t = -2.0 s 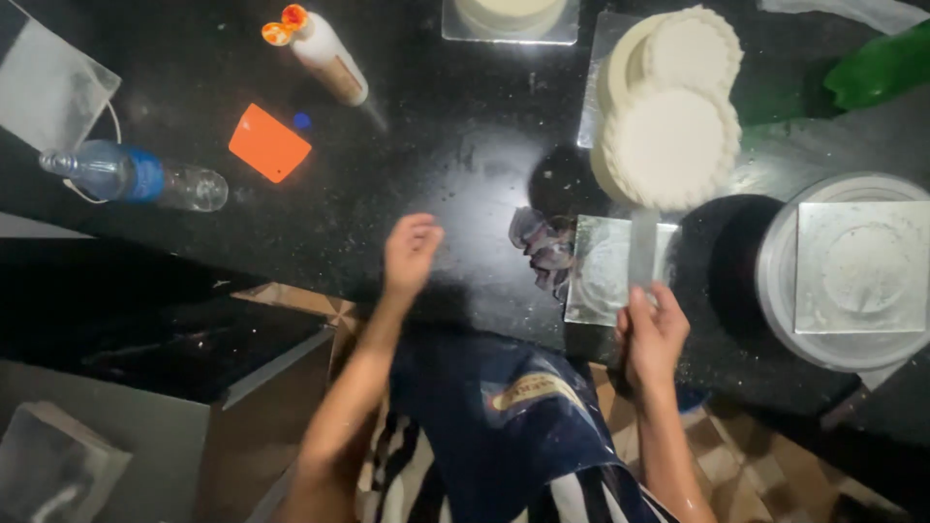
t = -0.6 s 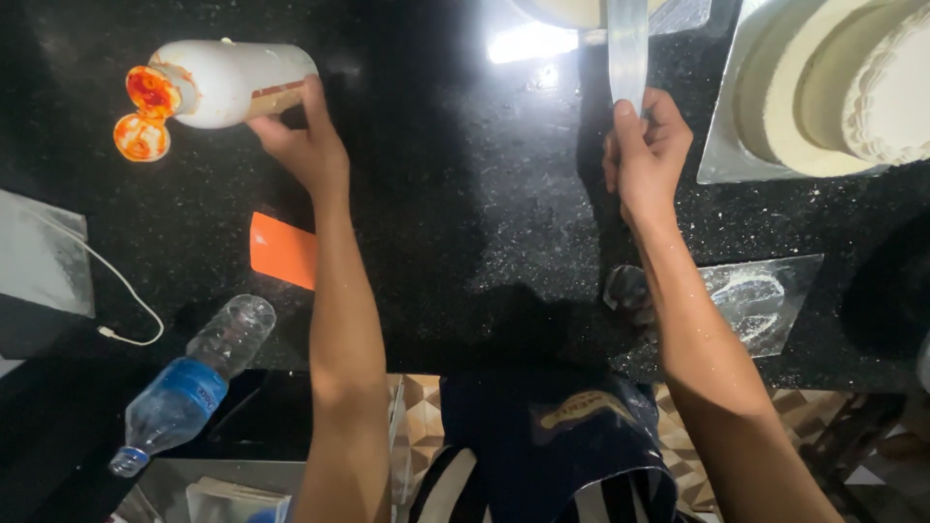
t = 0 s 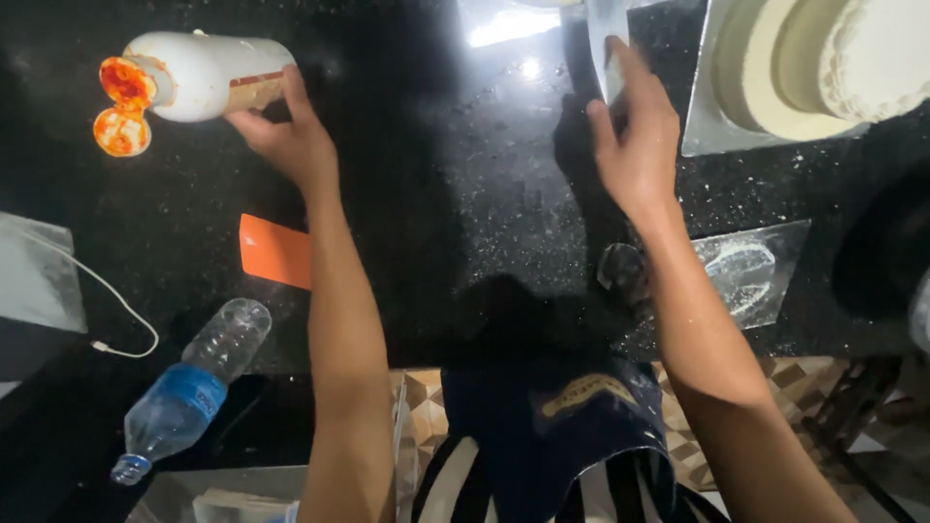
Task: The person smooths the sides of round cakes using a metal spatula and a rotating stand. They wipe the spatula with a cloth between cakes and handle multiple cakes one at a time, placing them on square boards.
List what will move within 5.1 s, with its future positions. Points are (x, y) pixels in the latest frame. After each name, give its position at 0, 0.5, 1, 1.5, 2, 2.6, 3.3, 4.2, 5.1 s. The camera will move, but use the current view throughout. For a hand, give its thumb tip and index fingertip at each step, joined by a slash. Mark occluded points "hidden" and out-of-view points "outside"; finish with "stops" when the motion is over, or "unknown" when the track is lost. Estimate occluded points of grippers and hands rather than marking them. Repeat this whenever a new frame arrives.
metal icing spatula: (607, 46) (590, 43) (584, 73) (597, 80) (602, 75) (604, 74) (623, 135) (621, 191) (392, 285)
dark wiping cloth: (625, 273) (625, 273) (625, 273) (625, 273) (625, 273) (625, 273) (625, 273) (625, 273) (535, 275)
left hand: (290, 77)/(236, 72) (299, 89)/(241, 88) (300, 104)/(254, 101) (305, 107)/(257, 102) (307, 104)/(257, 99) (310, 95)/(254, 87) (318, 90)/(252, 80) (313, 88)/(244, 78) (425, 305)/(424, 282)
right hand: (599, 105)/(624, 35) (594, 112)/(600, 54) (584, 141)/(602, 92) (596, 140)/(614, 95) (604, 133)/(618, 87) (604, 137)/(618, 90) (623, 194)/(639, 153) (618, 266)/(636, 234) (534, 305)/(540, 285)

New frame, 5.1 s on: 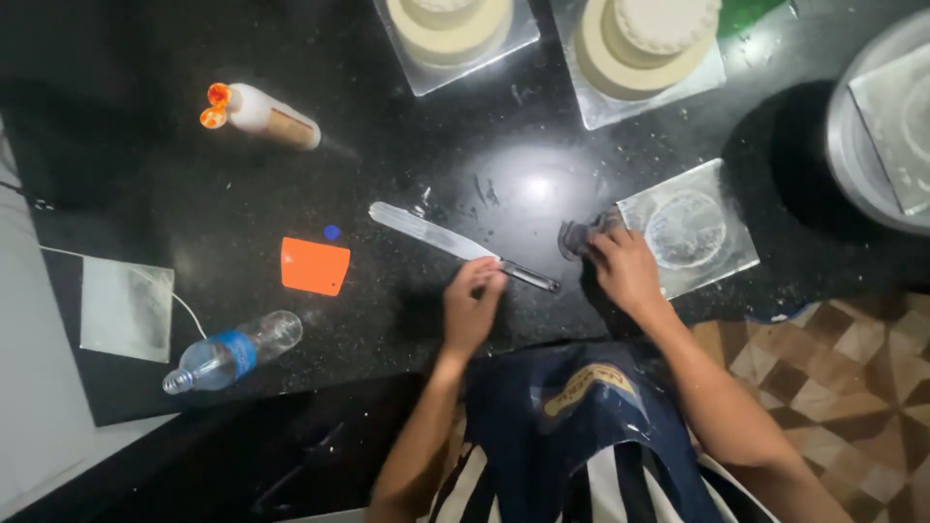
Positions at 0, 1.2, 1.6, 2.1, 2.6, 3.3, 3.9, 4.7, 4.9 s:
metal icing spatula: (459, 245) (439, 215) stops
dark wiping cloth: (587, 237) (857, 282) (918, 106) outside outside outside outside (887, 98) (922, 99)
square silver cake board: (901, 116) (901, 116) outside outside outside outside outside outside (922, 161)
round rotating cake stand: (894, 123) (894, 123) (918, 131) outside outside outside outside outside outside
left hand: (496, 271)/(490, 256) (778, 236)/(766, 214) (859, 265)/(852, 203) (867, 302)/(878, 226) (782, 320)/(778, 332) (846, 196)/(822, 190) (835, 184)/(792, 160) (842, 179)/(797, 159) (862, 168)/(825, 157)
right hand: (594, 255)/(589, 234) (837, 262)/(824, 254) (841, 160)/(834, 127) outside outside outside (855, 185)/(849, 146) (847, 156)/(851, 101) (891, 92)/(890, 82)

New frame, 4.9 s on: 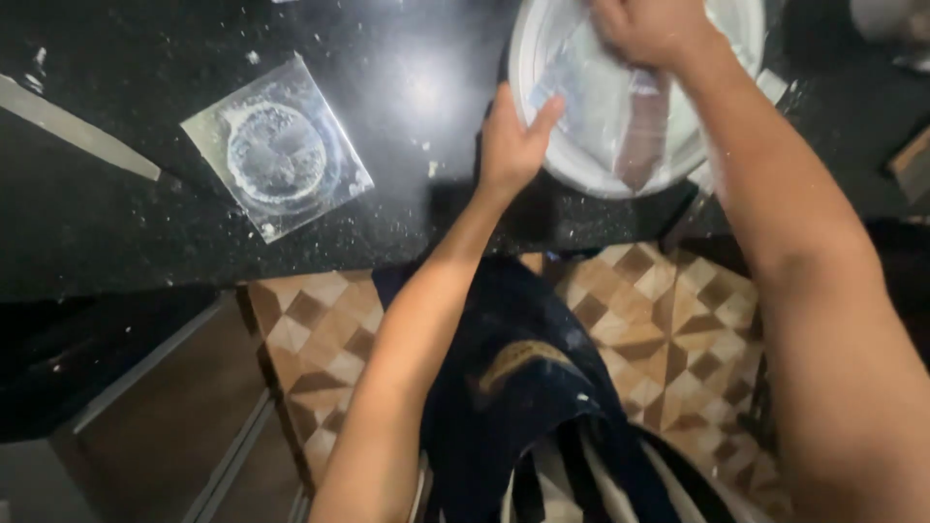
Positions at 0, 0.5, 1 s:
dark wiping cloth: (587, 24) (665, 33) (695, 106)
square silver cake board: (628, 99) (612, 89) (579, 103)
round rotating cake stand: (635, 76) (623, 79) outside
left hand: (561, 103)/(539, 88) (552, 116)/(530, 104) (532, 126)/(530, 121)
right hand: (603, 15)/(605, 3) (635, 85)/(633, 46) (681, 129)/(713, 105)

